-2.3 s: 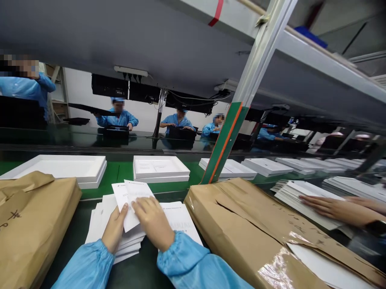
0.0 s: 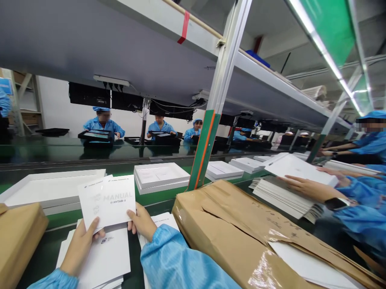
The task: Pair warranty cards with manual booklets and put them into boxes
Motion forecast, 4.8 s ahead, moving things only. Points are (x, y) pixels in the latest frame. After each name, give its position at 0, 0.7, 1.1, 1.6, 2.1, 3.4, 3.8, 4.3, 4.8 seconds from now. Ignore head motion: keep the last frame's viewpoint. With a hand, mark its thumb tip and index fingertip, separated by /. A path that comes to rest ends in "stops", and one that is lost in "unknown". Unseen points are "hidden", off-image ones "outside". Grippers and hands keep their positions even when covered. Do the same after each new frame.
white warranty card: hidden (96, 202) (97, 202) (97, 200) (100, 196) hidden (89, 184) (101, 181) (101, 181)
white manual booklet: (119, 200) (118, 200) (119, 199) (117, 199) (118, 198) (131, 187) (129, 190) (119, 179) (127, 180)
right hand: (129, 210)/(126, 208) (129, 209)/(126, 208) (131, 213)/(126, 209) (129, 212)/(126, 209) (128, 210)/(126, 208) (134, 200)/(135, 199) (134, 199)/(138, 194) (128, 175)/(126, 178) (126, 207)/(126, 202)

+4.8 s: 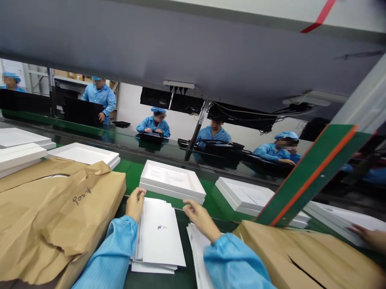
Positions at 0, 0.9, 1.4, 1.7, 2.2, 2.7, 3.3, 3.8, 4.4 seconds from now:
white warranty card: (161, 230) (180, 205) (165, 203) (167, 206) (170, 208) (171, 209) (172, 209) (172, 209) (168, 206)
white manual booklet: (200, 249) (200, 249) (200, 249) (227, 274) (228, 280) (227, 271) (230, 278) (234, 234) (192, 212)
left hand: (144, 194)/(147, 193) (182, 225)/(180, 208) (173, 217)/(174, 213) (174, 218)/(174, 213) (174, 219)/(179, 221) (175, 220)/(179, 220) (176, 222)/(179, 220) (174, 221)/(174, 215) (177, 221)/(176, 210)
right hand: (185, 207)/(184, 202) (193, 234)/(187, 219) outside/(215, 249) outside/(226, 285) outside outside outside (255, 248)/(250, 250) (191, 234)/(187, 221)

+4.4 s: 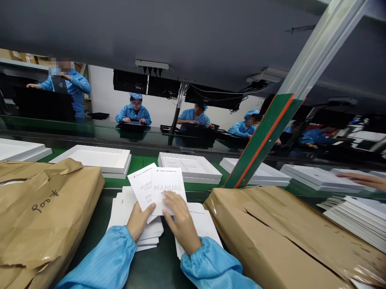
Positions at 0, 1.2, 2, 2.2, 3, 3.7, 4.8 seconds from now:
white warranty card: (145, 189) (144, 189) (144, 189) (145, 189) (145, 189) (146, 187) (124, 160)
left hand: (154, 201)/(154, 191) (150, 197)/(152, 199) (149, 196)/(152, 199) (150, 197)/(152, 199) (151, 199)/(152, 199) (150, 198)/(151, 197) (118, 158)/(117, 158)
right hand: (167, 210)/(163, 199) (172, 203)/(167, 202) (172, 203)/(166, 203) (173, 203)/(166, 203) (172, 202)/(168, 204) (173, 201)/(168, 201) (174, 198)/(169, 202)

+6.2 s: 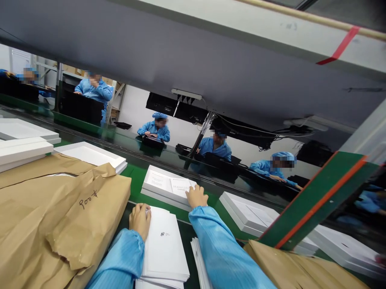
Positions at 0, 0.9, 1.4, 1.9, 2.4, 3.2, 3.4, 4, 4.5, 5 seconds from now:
white manual booklet: (183, 188) (236, 213) stops
white warranty card: (165, 241) (164, 242) (210, 222) (186, 221) (187, 223) (176, 212) (175, 213) (176, 216) stops
white manual booklet: outside outside outside outside outside (199, 221) (200, 220) (203, 225) stops
left hand: (148, 212)/(150, 210) (158, 220)/(154, 213) (191, 233)/(187, 215) (181, 231)/(177, 215) (183, 233)/(178, 216) (180, 226)/(176, 211) (180, 227)/(177, 213) (185, 233)/(185, 227) stops
right hand: (186, 191)/(186, 190) (184, 266)/(183, 249) (220, 257)/(213, 238) outside/(216, 276) outside (208, 239)/(209, 224) (203, 242)/(195, 238) (207, 242)/(200, 241) (205, 241)/(200, 250) (205, 242)/(198, 246)

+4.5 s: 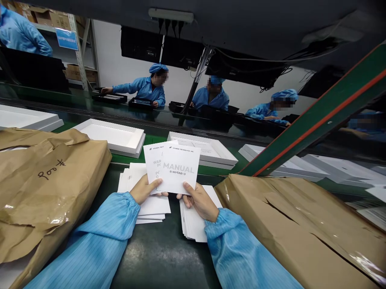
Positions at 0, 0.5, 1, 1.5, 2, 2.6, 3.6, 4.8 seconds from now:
white warranty card: (156, 166) (157, 168) (155, 167) (155, 168) (155, 169) (157, 170) (140, 137) (125, 134)
white manual booklet: (180, 169) (180, 169) (179, 169) (179, 169) (179, 169) (177, 170) (181, 166) (167, 147)
left hand: (162, 179)/(167, 175) (163, 179)/(167, 175) (162, 179)/(166, 176) (163, 179)/(166, 175) (163, 179)/(165, 176) (165, 180)/(165, 175) (131, 141)/(132, 142) (140, 175)/(141, 169)
right hand: (184, 182)/(181, 189) (185, 183)/(180, 186) (184, 182)/(180, 187) (184, 182)/(179, 187) (184, 182)/(179, 186) (184, 182)/(180, 187) (191, 178)/(184, 181) (174, 145)/(173, 146)

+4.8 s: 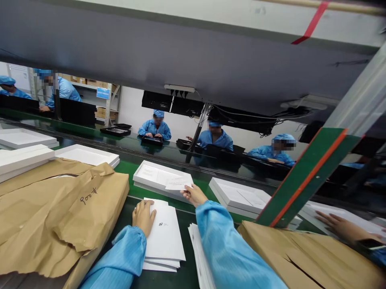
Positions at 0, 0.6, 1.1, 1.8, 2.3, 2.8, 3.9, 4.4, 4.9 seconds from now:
white warranty card: (164, 230) (164, 230) (164, 230) (172, 227) (187, 216) (180, 214) (172, 211) (175, 208) (176, 208)
white manual booklet: (200, 253) (200, 253) (200, 253) (200, 253) (200, 253) (222, 267) (188, 212) stops
left hand: (154, 211)/(155, 205) (153, 211)/(154, 205) (153, 211)/(154, 205) (155, 209)/(154, 201) (177, 219)/(178, 214) (173, 217)/(174, 214) (174, 212)/(173, 205) (171, 213)/(170, 205) (171, 212)/(169, 205)

